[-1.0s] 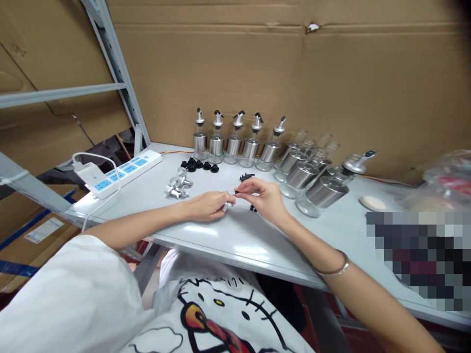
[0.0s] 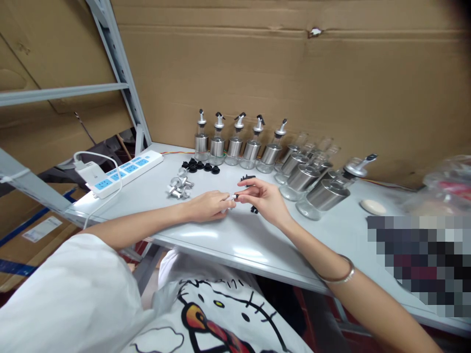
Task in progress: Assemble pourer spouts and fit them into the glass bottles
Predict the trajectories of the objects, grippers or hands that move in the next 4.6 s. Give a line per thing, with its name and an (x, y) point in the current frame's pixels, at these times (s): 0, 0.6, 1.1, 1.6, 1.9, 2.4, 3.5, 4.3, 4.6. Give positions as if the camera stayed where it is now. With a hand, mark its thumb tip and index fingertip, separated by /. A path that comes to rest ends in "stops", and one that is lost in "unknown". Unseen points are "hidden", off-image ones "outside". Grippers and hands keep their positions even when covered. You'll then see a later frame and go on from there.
silver pourer spout: (230, 199) (231, 198) (231, 200) (232, 205) (236, 192) (240, 187) (247, 185) (239, 199) (239, 202)
black ribbed stopper: hidden hidden hidden hidden hidden (192, 162) (228, 194) (229, 200) (229, 202)
left hand: (224, 209)/(230, 208) (226, 208)/(231, 209) (224, 209)/(229, 209) (225, 213)/(231, 213) (220, 185)/(224, 174) (189, 167)/(195, 159) (211, 204)/(211, 204) (221, 208)/(212, 207) (220, 209)/(216, 208)
right hand: (237, 197)/(238, 187) (239, 197)/(236, 199) (238, 197)/(242, 208) (234, 198)/(241, 210) (243, 187)/(242, 197) (248, 184)/(243, 190) (250, 179)/(253, 190) (241, 194)/(246, 202) (242, 199)/(245, 205)

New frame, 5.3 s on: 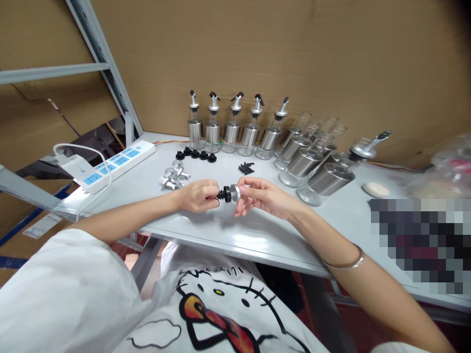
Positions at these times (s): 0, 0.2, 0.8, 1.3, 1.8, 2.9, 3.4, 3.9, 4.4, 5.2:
silver pourer spout: (235, 193) (236, 192) (237, 182) (238, 181) (232, 190) (230, 188) (231, 194) (227, 192) (229, 197) (227, 191)
black ribbed stopper: (225, 194) (226, 193) (225, 181) (230, 180) (226, 188) (224, 187) (225, 193) (221, 191) (224, 196) (223, 188)
left hand: (218, 198)/(209, 201) (218, 198)/(207, 201) (220, 186)/(223, 179) (224, 187)/(227, 177) (218, 188)/(222, 194) (225, 189)/(218, 194) (225, 199)/(219, 198) (227, 194)/(220, 198) (228, 201)/(221, 202) (227, 191)/(220, 198)
right hand: (238, 189)/(242, 194) (237, 186)/(242, 192) (241, 180)/(244, 183) (239, 181)/(244, 182) (232, 190)/(232, 200) (239, 190)/(233, 192) (232, 192)/(236, 202) (234, 194)/(233, 196) (231, 195)/(232, 203) (227, 195)/(221, 185)

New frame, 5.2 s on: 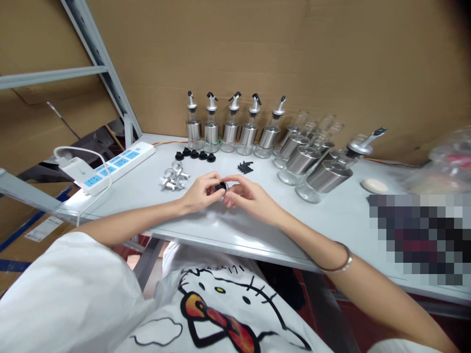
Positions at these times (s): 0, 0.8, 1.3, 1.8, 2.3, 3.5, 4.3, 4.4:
silver pourer spout: (226, 190) hidden hidden (225, 198) (226, 205) (230, 181) stops
black ribbed stopper: (222, 187) (229, 188) (227, 189) (225, 191) (226, 197) (229, 188) (235, 179) (235, 180)
left hand: (226, 190)/(219, 197) (230, 194)/(222, 201) (229, 194)/(219, 204) (222, 199)/(218, 204) (220, 204)/(215, 207) (226, 193)/(228, 179) (224, 176)/(224, 179) (224, 177)/(224, 183)
right hand: (226, 194)/(220, 184) (228, 194)/(222, 185) (230, 191)/(219, 182) (229, 197)/(219, 188) (231, 206)/(228, 199) (227, 192)/(237, 190) (237, 182)/(241, 181) (236, 184)/(242, 184)

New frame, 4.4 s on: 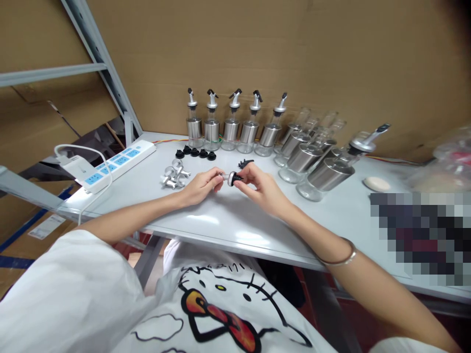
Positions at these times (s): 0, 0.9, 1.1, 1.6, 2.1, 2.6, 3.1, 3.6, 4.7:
silver pourer spout: (230, 178) (228, 187) (228, 185) (229, 183) (229, 184) (229, 186) (230, 189) (230, 183) (228, 182)
black ribbed stopper: (235, 178) (232, 194) (230, 193) (225, 190) (225, 192) stops
black spout lever cap: hidden hidden hidden hidden (251, 170) (255, 176) (235, 175) (235, 171) hidden
left hand: (224, 176)/(224, 182) (224, 178)/(217, 191) (227, 184)/(229, 178) (230, 197)/(237, 186) (228, 196)/(231, 193) (231, 206)/(234, 192) (230, 204)/(236, 194) (229, 198)/(236, 188) (230, 202)/(232, 189)
right hand: (236, 183)/(242, 182) (236, 190)/(231, 189) (236, 189)/(234, 190) (255, 167)/(251, 171) (261, 173)/(249, 166) (261, 177)/(258, 179) (241, 180)/(244, 185) (241, 178)/(244, 184) (229, 193)/(236, 204)

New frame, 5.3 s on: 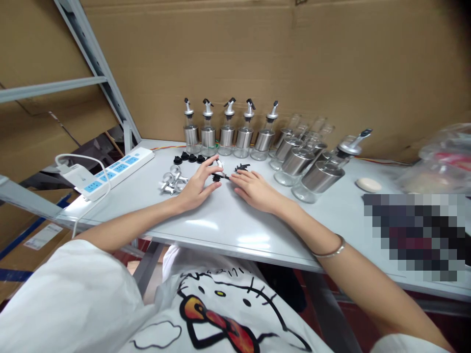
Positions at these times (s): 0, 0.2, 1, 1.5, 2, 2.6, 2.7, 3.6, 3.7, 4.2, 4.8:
silver pourer spout: (219, 167) (223, 171) (226, 187) (226, 187) (227, 189) (230, 198) (230, 199) (229, 194) (230, 193) (230, 197) (229, 199)
black ribbed stopper: (216, 177) (220, 181) (223, 196) (223, 196) (223, 197) (224, 203) stops
black spout lever cap: (225, 177) (231, 183) (233, 175) (232, 177) (232, 179) (236, 185) (236, 187) (235, 182) (235, 182) (235, 184) (233, 187)
left hand: (220, 184)/(223, 172) (222, 188)/(226, 175) (225, 202)/(230, 194) (226, 202)/(229, 193) (226, 204)/(230, 193) (226, 207)/(229, 199) (226, 208)/(229, 200) (225, 203)/(228, 197) (225, 205)/(229, 196) (224, 207)/(229, 199) (225, 207)/(226, 202)
right hand: (236, 189)/(228, 182) (237, 188)/(234, 190) (237, 177)/(241, 179) (234, 180)/(236, 182) (235, 185)/(234, 181) (238, 192)/(229, 194) (238, 195)/(230, 198) (235, 192)/(230, 194) (237, 190)/(227, 186) (236, 195)/(226, 192) (234, 198)/(224, 195)

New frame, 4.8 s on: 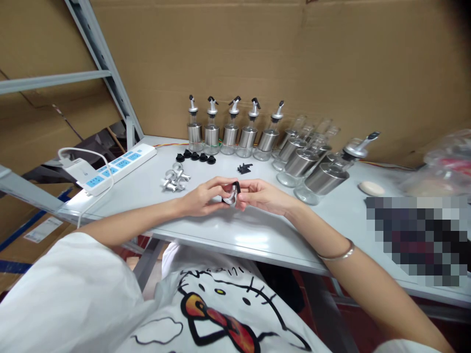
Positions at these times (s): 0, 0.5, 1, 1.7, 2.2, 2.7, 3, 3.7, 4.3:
left hand: (227, 206)/(229, 201) (228, 209)/(227, 205) (227, 208)/(226, 205) (229, 208)/(226, 188) (228, 206)/(228, 190) (229, 209)/(228, 191) (228, 209)/(225, 194) (229, 212)/(226, 193) (229, 211)/(224, 196)

